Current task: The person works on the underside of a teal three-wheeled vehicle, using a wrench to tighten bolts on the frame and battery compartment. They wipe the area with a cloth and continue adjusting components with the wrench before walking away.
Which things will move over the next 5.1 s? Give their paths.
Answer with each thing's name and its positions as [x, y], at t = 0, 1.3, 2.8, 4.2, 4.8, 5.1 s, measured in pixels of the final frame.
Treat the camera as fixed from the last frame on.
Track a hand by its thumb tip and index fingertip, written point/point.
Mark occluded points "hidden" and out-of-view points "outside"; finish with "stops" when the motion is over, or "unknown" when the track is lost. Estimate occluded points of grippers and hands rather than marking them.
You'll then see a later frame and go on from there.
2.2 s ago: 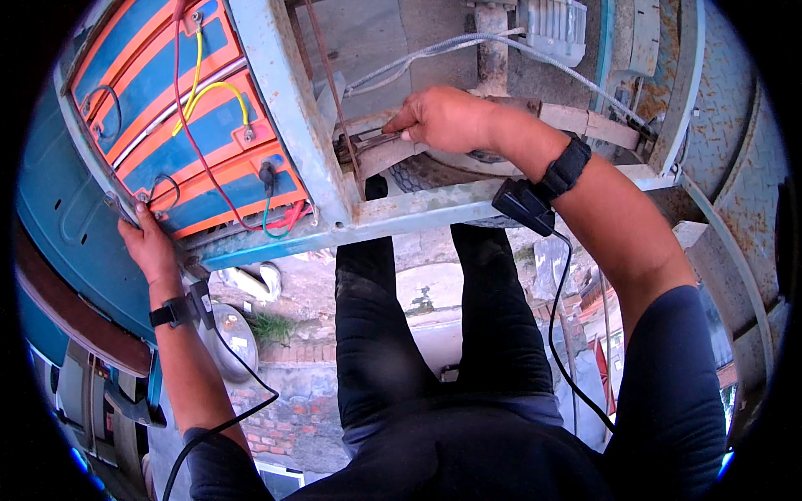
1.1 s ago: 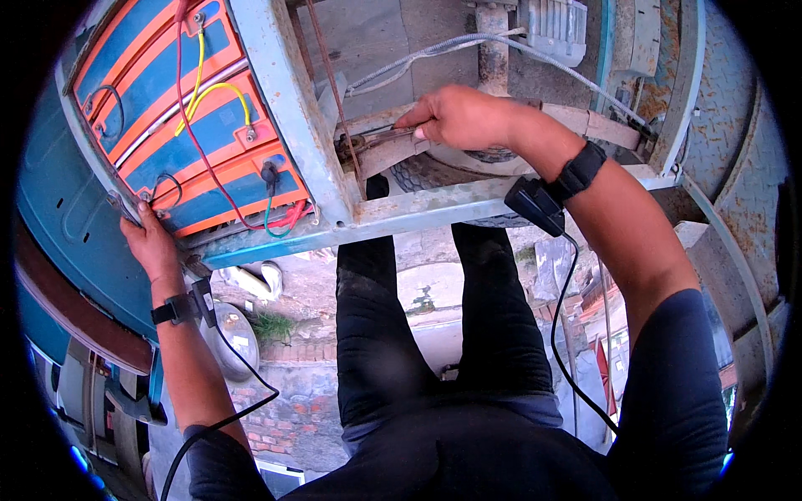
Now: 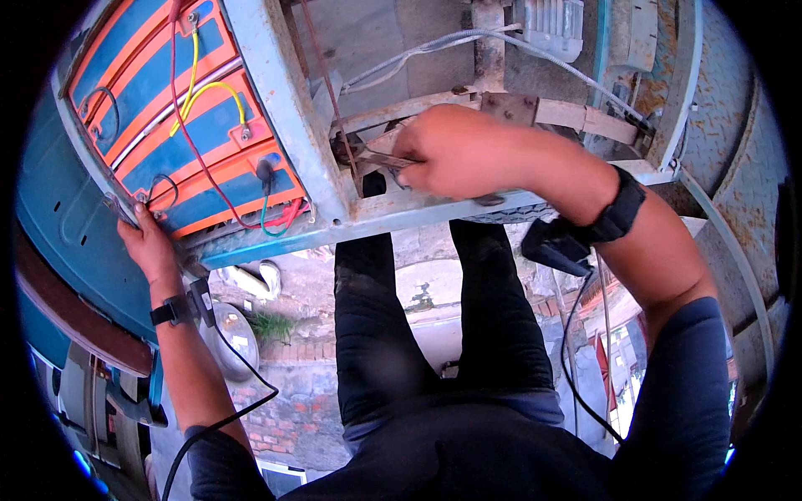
rusty brown wrench: [396, 160] [385, 126] [391, 129] [391, 126] [394, 132] [397, 156]
right hand: [412, 179]/[415, 165] [404, 132]/[385, 122] [413, 132]/[395, 123] [415, 126]/[396, 118] [416, 137]/[399, 128] [410, 168]/[400, 155]

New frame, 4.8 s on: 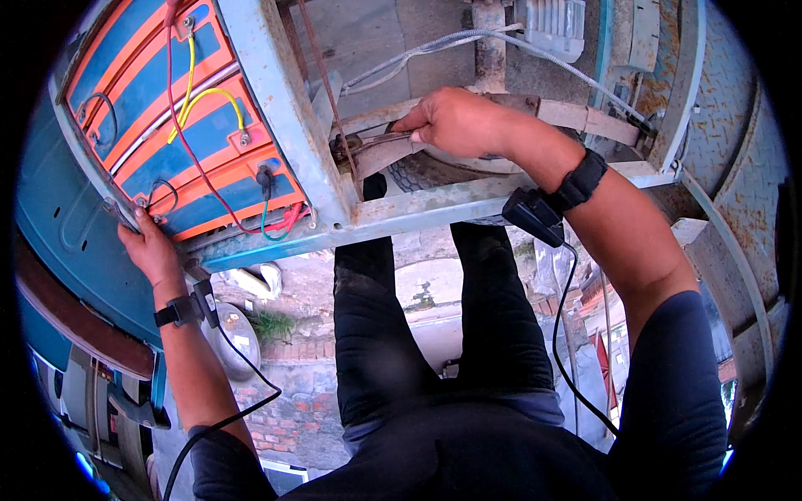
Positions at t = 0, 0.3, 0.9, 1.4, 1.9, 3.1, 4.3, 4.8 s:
rusty brown wrench: [393, 134] [397, 159] [428, 129] [395, 131] [389, 137] [371, 123] [395, 140] [391, 128]
right hand: [415, 139]/[399, 130] [410, 171]/[400, 157] [440, 144]/[428, 124] [435, 134]/[409, 121] [414, 141]/[394, 130] [389, 113]/[373, 109] [440, 147]/[416, 131] [405, 137]/[390, 122]

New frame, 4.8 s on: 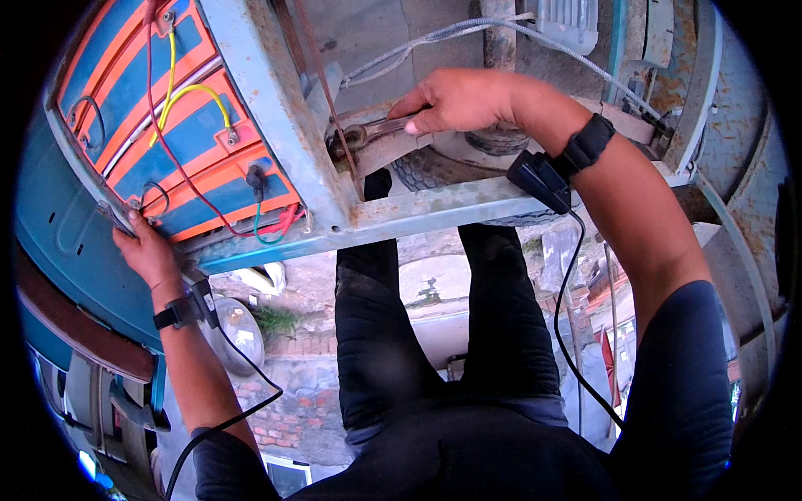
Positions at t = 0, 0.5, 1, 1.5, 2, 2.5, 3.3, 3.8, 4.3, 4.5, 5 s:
rusty brown wrench: [393, 123] [378, 127] [374, 133] [417, 157] [430, 164] [414, 121] [395, 119] stops
right hand: [409, 132]/[393, 116] [396, 128]/[381, 122] [390, 136]/[376, 128] [448, 179]/[433, 154] [484, 179]/[457, 156] [459, 130]/[438, 112] [438, 106]/[418, 98] [438, 106]/[418, 101] [436, 110]/[417, 100] [439, 107]/[419, 98] [433, 110]/[413, 103]

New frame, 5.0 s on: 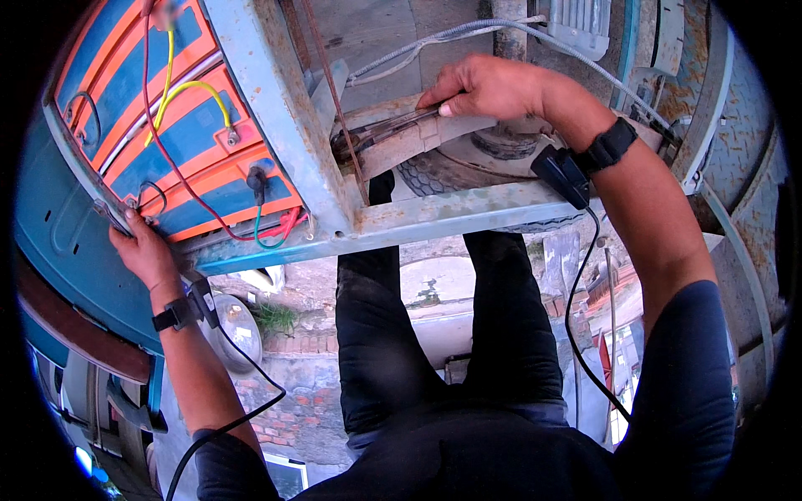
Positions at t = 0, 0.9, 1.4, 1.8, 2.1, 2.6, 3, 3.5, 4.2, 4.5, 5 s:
rusty brown wrench: [401, 120] [426, 170] [439, 123] [416, 131] [407, 115] [417, 100] [411, 153] [404, 162] [420, 122] [429, 125] [434, 137]
silver combination wrench: [120, 223] [123, 221] [121, 215] [117, 230] [137, 297] [327, 299] [353, 296] [381, 297] [359, 247] [338, 216] [352, 195]
left hand: [130, 208]/[126, 207] [134, 205]/[130, 206] [130, 204]/[129, 202] [118, 227]/[122, 220] [143, 293]/[145, 284] [327, 298]/[329, 288] [358, 300]/[360, 290] [380, 298]/[383, 286] [346, 247]/[349, 232] [313, 225]/[315, 211] [326, 193]/[329, 177]
right hand: [443, 112]/[421, 103] [463, 189]/[455, 169] [482, 144]/[463, 125] [465, 142]/[443, 122] [454, 119]/[436, 105] [459, 107]/[446, 90] [453, 168]/[433, 135] [440, 175]/[417, 145] [459, 142]/[449, 113] [461, 145]/[450, 119] [453, 160]/[444, 122]

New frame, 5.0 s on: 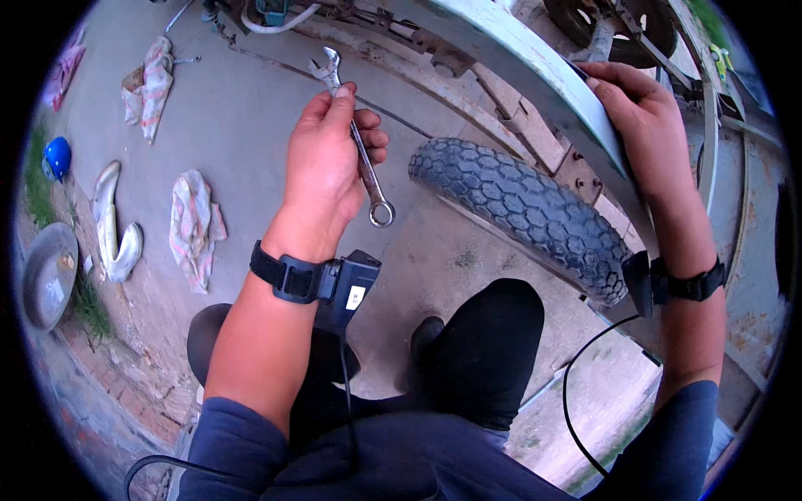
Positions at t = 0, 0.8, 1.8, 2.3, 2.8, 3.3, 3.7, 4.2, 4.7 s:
silver combination wrench: [356, 140] [431, 116] [428, 100] [401, 75] [364, 61] [346, 83] [427, 109] [411, 87] [369, 64]
left hand: [346, 98]/[359, 97] [439, 106]/[449, 120] [431, 98]/[437, 108] [415, 76]/[412, 71] [395, 68]/[388, 54] [372, 83]/[363, 72] [430, 103]/[437, 115] [427, 84]/[426, 89] [401, 70]/[389, 56]

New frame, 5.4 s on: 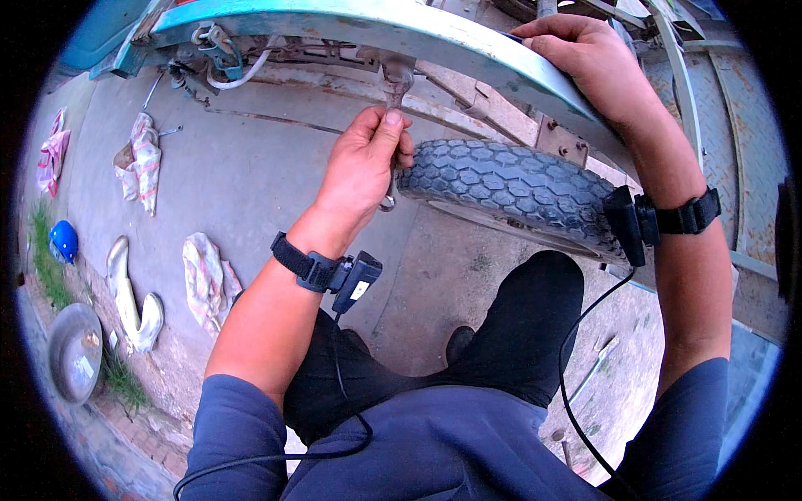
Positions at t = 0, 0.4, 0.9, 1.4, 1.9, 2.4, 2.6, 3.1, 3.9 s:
rusty brown wrench: [514, 36] [513, 38] [517, 39] [506, 37] [500, 34] stops
silver combination wrench: [392, 125] [402, 137] [380, 189] [307, 164] [307, 75] [302, 68] [297, 65] [281, 78] [273, 120]
left hand: [396, 113]/[409, 126] [402, 109]/[419, 125] [389, 147]/[390, 142] [298, 198]/[297, 170] [223, 102]/[257, 69] [223, 86]/[251, 63] [227, 81]/[252, 58] [232, 97]/[211, 82] [188, 139]/[188, 120]

